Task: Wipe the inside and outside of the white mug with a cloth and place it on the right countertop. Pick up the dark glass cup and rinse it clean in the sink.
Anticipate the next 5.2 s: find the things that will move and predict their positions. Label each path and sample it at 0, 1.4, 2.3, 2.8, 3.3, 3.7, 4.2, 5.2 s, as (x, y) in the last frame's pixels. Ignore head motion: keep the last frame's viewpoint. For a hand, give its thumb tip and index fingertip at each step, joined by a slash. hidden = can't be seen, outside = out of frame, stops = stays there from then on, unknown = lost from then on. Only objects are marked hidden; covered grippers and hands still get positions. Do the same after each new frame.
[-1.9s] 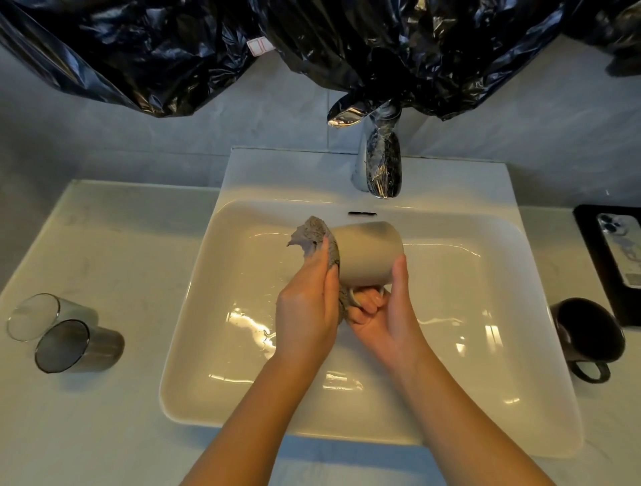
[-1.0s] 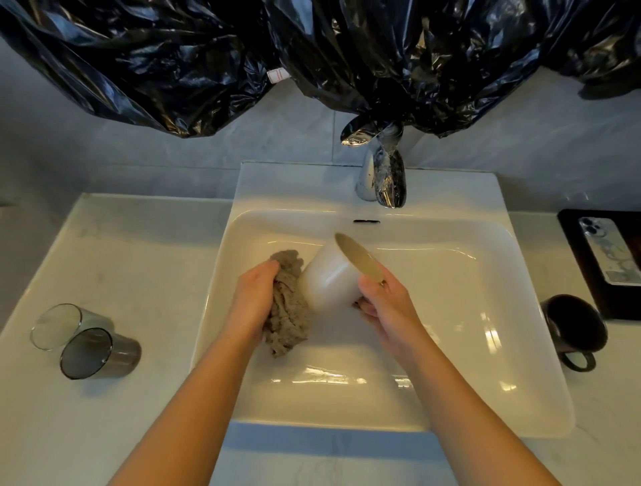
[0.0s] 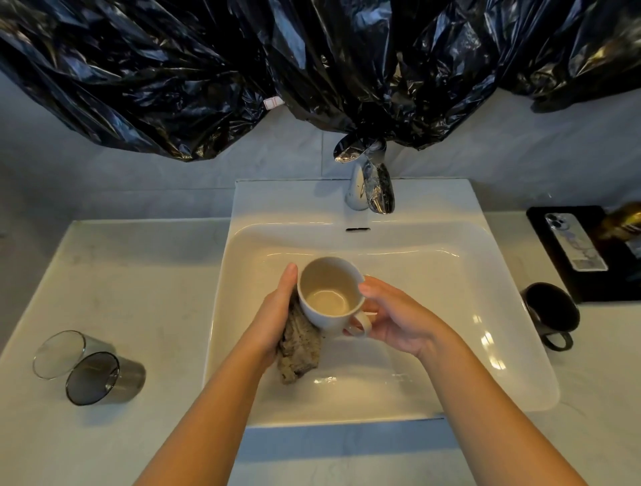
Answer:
white mug: (330, 294) (591, 237) (544, 255) (537, 259) stops
gray cloth: (298, 344) (495, 320) (487, 314) (485, 314) (468, 331) (255, 376) (189, 330) (194, 363)
left hand: (295, 266)/(327, 283) (471, 281)/(476, 293) (464, 278)/(467, 291) (463, 278)/(463, 293) (433, 287)/(449, 302) (236, 348)/(236, 330) (196, 344)/(194, 324) (130, 370)/(60, 360)
right hand: (347, 287)/(343, 288) (601, 239)/(601, 240) (553, 262)/(549, 258) (558, 260)/(541, 262) (509, 287)/(498, 269) (311, 378)/(305, 357) (229, 399)/(249, 402) (233, 389)/(250, 396)

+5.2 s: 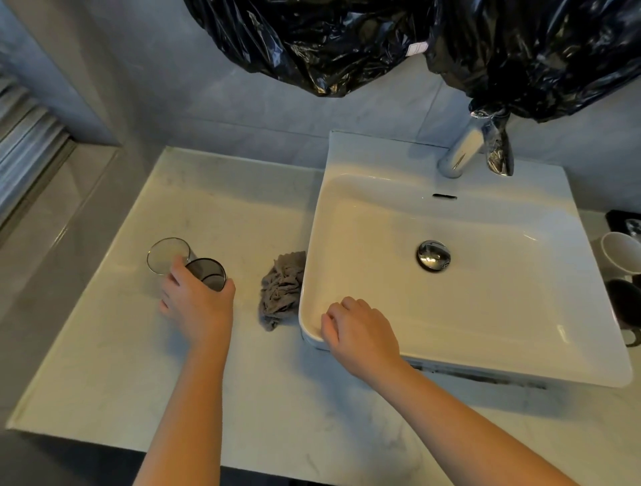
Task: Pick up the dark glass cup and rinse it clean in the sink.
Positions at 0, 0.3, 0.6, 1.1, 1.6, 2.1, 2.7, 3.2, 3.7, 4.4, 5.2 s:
dark glass cup: (206, 278) (252, 257) (379, 278) (455, 279) (459, 262) (462, 217) (467, 224) (459, 233) (447, 236) (454, 237) (455, 227)
chrome faucet handle: (485, 107) (485, 107) (485, 107) (485, 107) (485, 107) (495, 91) (501, 91) stops
left hand: (230, 281)/(179, 259) (285, 265)/(215, 213) (410, 274)/(351, 214) (454, 233)/(437, 236) (452, 185)/(451, 173) (508, 138)/(482, 98) (445, 235)/(464, 216) (471, 250)/(476, 243) (466, 255)/(462, 247) (479, 243)/(466, 239) (482, 232)/(484, 227)
right hand: (326, 313)/(333, 324) (326, 310)/(331, 279) (374, 312)/(390, 249) (451, 272)/(443, 271) (460, 250)/(451, 254) (448, 229)/(480, 194) (459, 238)/(473, 195) (490, 217)/(466, 211) (477, 219)/(444, 225) (475, 226)/(465, 216) (484, 213)/(461, 213)

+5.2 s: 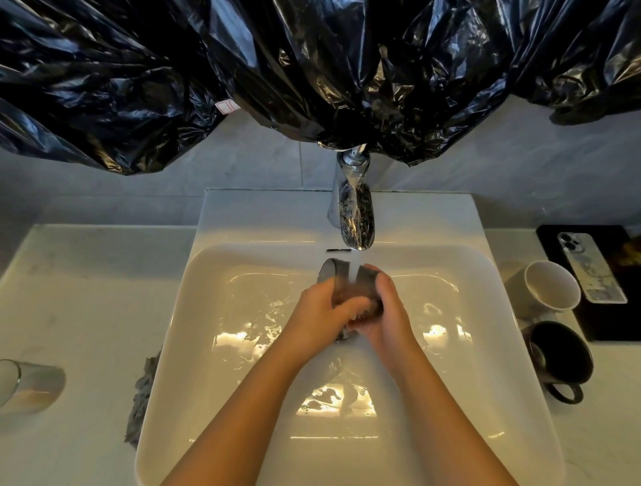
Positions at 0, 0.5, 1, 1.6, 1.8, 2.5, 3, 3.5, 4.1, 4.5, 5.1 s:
dark glass cup: (351, 289) (361, 297) (358, 304) (356, 301) (354, 291) (343, 292) (349, 297) (349, 296) (367, 298) (352, 295) (350, 313)
left hand: (368, 303)/(370, 296) (367, 323)/(372, 309) (356, 325)/(357, 320) (367, 314)/(364, 299) (355, 295)/(357, 285) (332, 278)/(344, 276) (351, 307)/(366, 298) (311, 287)/(336, 291) (374, 326)/(374, 313) (369, 312)/(346, 271) (361, 290)/(348, 276)
right hand: (377, 272)/(357, 270) (389, 280)/(354, 286) (375, 285)/(355, 287) (373, 288)/(363, 279) (366, 288)/(363, 270) (358, 294)/(360, 273) (367, 281)/(351, 277) (339, 312)/(353, 269) (399, 277)/(362, 284) (365, 296)/(344, 294) (377, 282)/(361, 271)

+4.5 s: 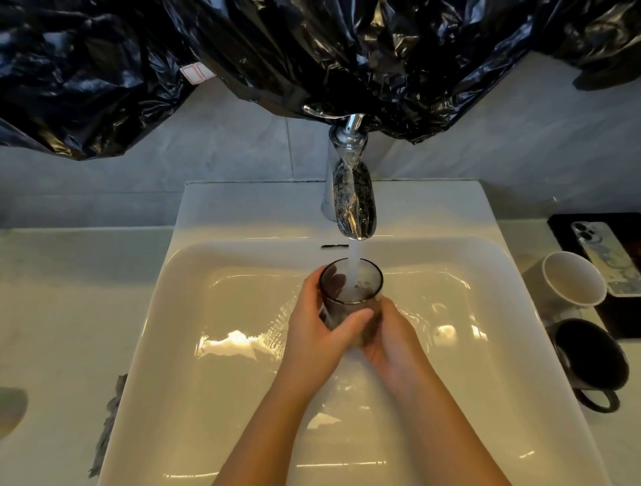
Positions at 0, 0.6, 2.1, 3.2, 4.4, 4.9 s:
dark glass cup: (352, 296) (350, 316) (349, 312) (361, 303) (359, 291) (358, 298)
left hand: (372, 314)/(344, 267) (362, 288)/(347, 274) (330, 299)/(346, 277) (350, 352)/(363, 330) (341, 328)/(361, 306) (340, 326)/(361, 314)
right hand: (367, 296)/(342, 295) (379, 280)/(361, 268) (368, 279)/(355, 273) (375, 281)/(354, 285) (390, 273)/(351, 280) (391, 271)/(346, 281)

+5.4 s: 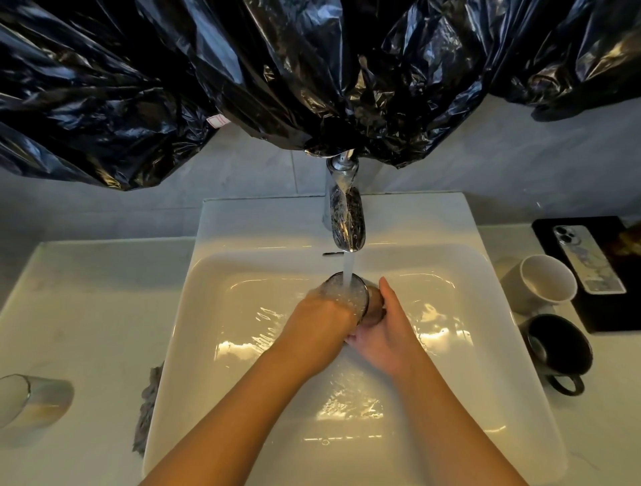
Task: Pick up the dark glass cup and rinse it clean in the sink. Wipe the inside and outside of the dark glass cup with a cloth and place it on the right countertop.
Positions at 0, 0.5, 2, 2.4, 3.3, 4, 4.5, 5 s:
gray cloth: (147, 409) (147, 409) (147, 409) (147, 409) (147, 409) (147, 409) (157, 373) (173, 385)
dark glass cup: (355, 300) (345, 296) (340, 294) (356, 287) (350, 307) (314, 340) (271, 362) (259, 369)
left hand: (325, 344)/(345, 325) (341, 326)/(356, 302) (308, 293)/(332, 296) (298, 251)/(298, 228) (323, 315)/(300, 264) (311, 370)/(289, 315) (149, 372)/(154, 364) (169, 393)/(180, 381)
right hand: (374, 278)/(342, 284) (370, 293)/(359, 301) (321, 310)/(345, 260) (380, 269)/(350, 269) (349, 299)/(364, 283) (323, 329)/(323, 307) (280, 372)/(274, 337) (271, 382)/(268, 342)

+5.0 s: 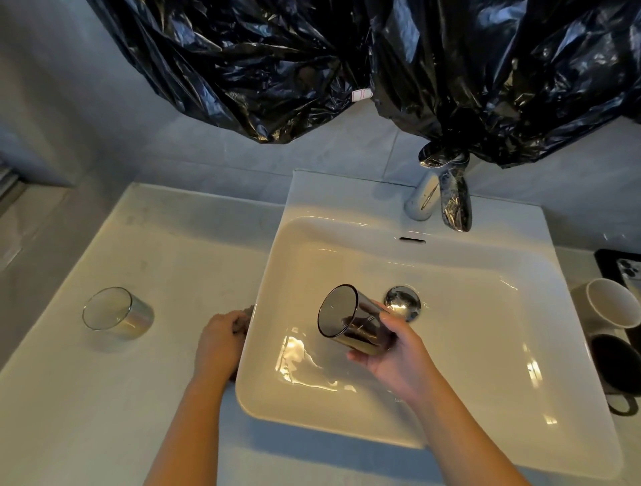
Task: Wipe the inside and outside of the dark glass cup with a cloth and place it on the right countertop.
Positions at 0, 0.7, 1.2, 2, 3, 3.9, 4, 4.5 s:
gray cloth: (241, 329) (356, 326) (386, 339) (389, 306) (389, 334) (373, 351) (376, 349) (380, 354)
dark glass cup: (356, 320) (392, 322) (415, 323) (428, 309) (426, 306) (415, 316) stops
left hand: (245, 333)/(253, 325) (371, 300)/(377, 296) (380, 325)/(416, 308) (395, 301)/(406, 276) (415, 324)/(429, 299) (411, 330)/(419, 310) (415, 325)/(421, 306) (417, 331)/(421, 309)
right hand: (379, 328)/(355, 302) (410, 322)/(383, 300) (429, 319)/(403, 305) (443, 304)/(425, 294) (435, 316)/(432, 284) (425, 331)/(426, 298) (427, 319)/(424, 290) (429, 314)/(419, 297)

